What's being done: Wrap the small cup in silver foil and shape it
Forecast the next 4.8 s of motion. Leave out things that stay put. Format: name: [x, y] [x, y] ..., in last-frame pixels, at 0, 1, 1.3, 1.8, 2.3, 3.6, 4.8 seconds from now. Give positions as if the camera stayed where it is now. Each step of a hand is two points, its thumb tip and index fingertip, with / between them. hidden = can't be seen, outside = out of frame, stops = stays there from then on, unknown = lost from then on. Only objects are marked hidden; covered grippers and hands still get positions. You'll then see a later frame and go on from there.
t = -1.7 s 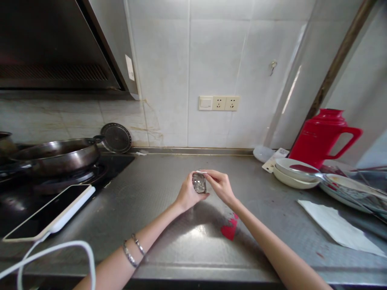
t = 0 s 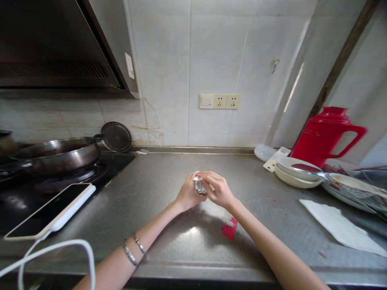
small shiny silver cup: [200, 187] [199, 182] [197, 182] [195, 178] [201, 183] [198, 184] [193, 175]
small silvery-white piece of foil: [196, 178] [199, 172] [198, 175] [198, 177] [202, 172] [196, 176] [198, 172]
left hand: [206, 193]/[205, 177] [207, 192]/[201, 171] [207, 191]/[198, 172] [207, 188]/[198, 173] [211, 193]/[204, 175] [210, 192]/[205, 177] [204, 181]/[197, 173]

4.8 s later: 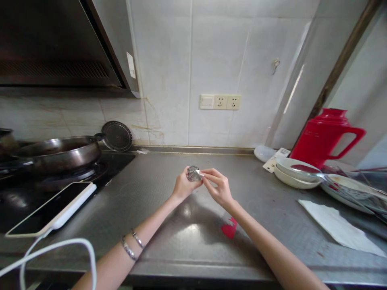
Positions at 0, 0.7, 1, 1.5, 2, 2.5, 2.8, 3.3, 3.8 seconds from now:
small shiny silver cup: [193, 174] [197, 178] [194, 175] [197, 178] [197, 177] [204, 172] [201, 177] [198, 178] [199, 179]
small silvery-white piece of foil: [198, 172] [199, 171] [198, 176] [202, 170] [198, 170] [201, 168] [203, 167] stops
left hand: [204, 181]/[197, 172] [207, 186]/[200, 173] [204, 184]/[199, 175] [206, 187]/[202, 178] [207, 184]/[204, 180] [206, 200]/[195, 160] [207, 198]/[195, 161] [208, 194]/[199, 166] [209, 194]/[199, 167]
right hand: [204, 178]/[197, 176] [206, 176]/[199, 174] [203, 181]/[197, 181] [208, 175]/[202, 171] [198, 194]/[195, 171] [199, 183]/[202, 166] [196, 185]/[199, 169] [205, 171]/[200, 168] [208, 170]/[203, 168]

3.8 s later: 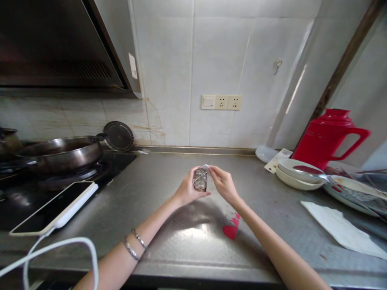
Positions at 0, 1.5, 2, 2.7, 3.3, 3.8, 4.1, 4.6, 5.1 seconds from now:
small silvery-white piece of foil: [206, 167] [203, 169] [201, 172] [207, 164] [202, 171] [196, 176] [193, 181] [206, 165] [202, 171]
right hand: [209, 170]/[204, 168] [210, 175]/[202, 170] [208, 180]/[199, 172] [213, 171]/[207, 165] [207, 175]/[201, 172] [204, 184]/[194, 178] [201, 187]/[191, 182] [213, 171]/[207, 168] [209, 176]/[201, 172]

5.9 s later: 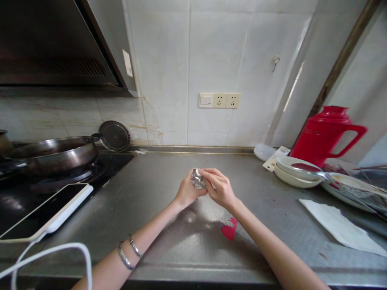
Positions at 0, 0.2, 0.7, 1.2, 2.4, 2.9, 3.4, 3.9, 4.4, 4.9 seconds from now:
small silvery-white piece of foil: [198, 172] [197, 174] [193, 177] [194, 175] [198, 173] [196, 181] [194, 175] [190, 187] [200, 165] [197, 165]
left hand: [209, 190]/[202, 174] [208, 188]/[201, 175] [204, 185]/[197, 173] [210, 191]/[203, 176] [206, 182]/[198, 173] [205, 183]/[197, 174] [205, 188]/[199, 179] [200, 186]/[196, 176] [209, 186]/[200, 172] [205, 184]/[200, 169]
right hand: [207, 179]/[197, 173] [205, 182]/[195, 175] [204, 184]/[194, 178] [203, 184]/[192, 176] [208, 179]/[198, 174] [207, 185]/[197, 182] [204, 183]/[193, 177] [200, 191]/[189, 189] [208, 170]/[202, 167] [199, 180]/[197, 166]

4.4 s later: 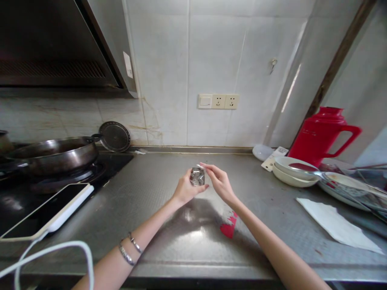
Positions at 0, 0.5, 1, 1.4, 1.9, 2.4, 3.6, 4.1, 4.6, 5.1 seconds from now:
small silvery-white piece of foil: [200, 165] [197, 164] [204, 165] [201, 168] [205, 167] [200, 170] [204, 166] [195, 174] [193, 179] [191, 181]
left hand: [208, 185]/[199, 172] [204, 183]/[199, 169] [206, 195]/[189, 159] [205, 191]/[198, 165] [206, 190]/[197, 167] [204, 195]/[200, 171] [204, 194]/[200, 171] [204, 192]/[200, 171] [203, 191]/[198, 170] [203, 186]/[195, 168]
right hand: [207, 170]/[201, 167] [198, 179]/[197, 166] [203, 171]/[200, 166] [202, 169]/[198, 170] [209, 169]/[205, 170] [205, 174]/[200, 175] [210, 171]/[203, 168] [205, 180]/[195, 176] [205, 185]/[192, 182] [203, 185]/[193, 181]

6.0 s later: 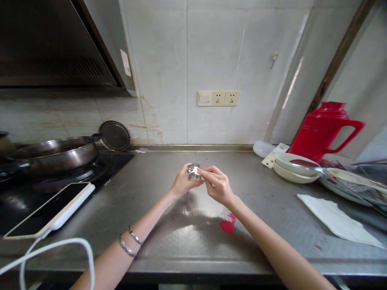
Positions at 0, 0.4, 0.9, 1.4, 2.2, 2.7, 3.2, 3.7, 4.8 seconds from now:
small silvery-white piece of foil: [196, 171] [193, 177] [196, 170] [190, 178] [194, 162] [196, 165] [201, 162] [199, 162] [199, 169]
left hand: [204, 181]/[195, 167] [202, 180]/[193, 165] [205, 185]/[196, 168] [200, 181]/[193, 166] [204, 180]/[199, 169] [203, 179]/[194, 164] [204, 194]/[192, 157] [205, 186]/[195, 164] [204, 187]/[195, 166]
right hand: [206, 178]/[196, 171] [205, 180]/[194, 175] [208, 178]/[195, 172] [202, 183]/[190, 179] [198, 188]/[195, 163] [195, 189]/[195, 164] [195, 181]/[196, 161] [200, 172]/[197, 164] [204, 173]/[198, 173]

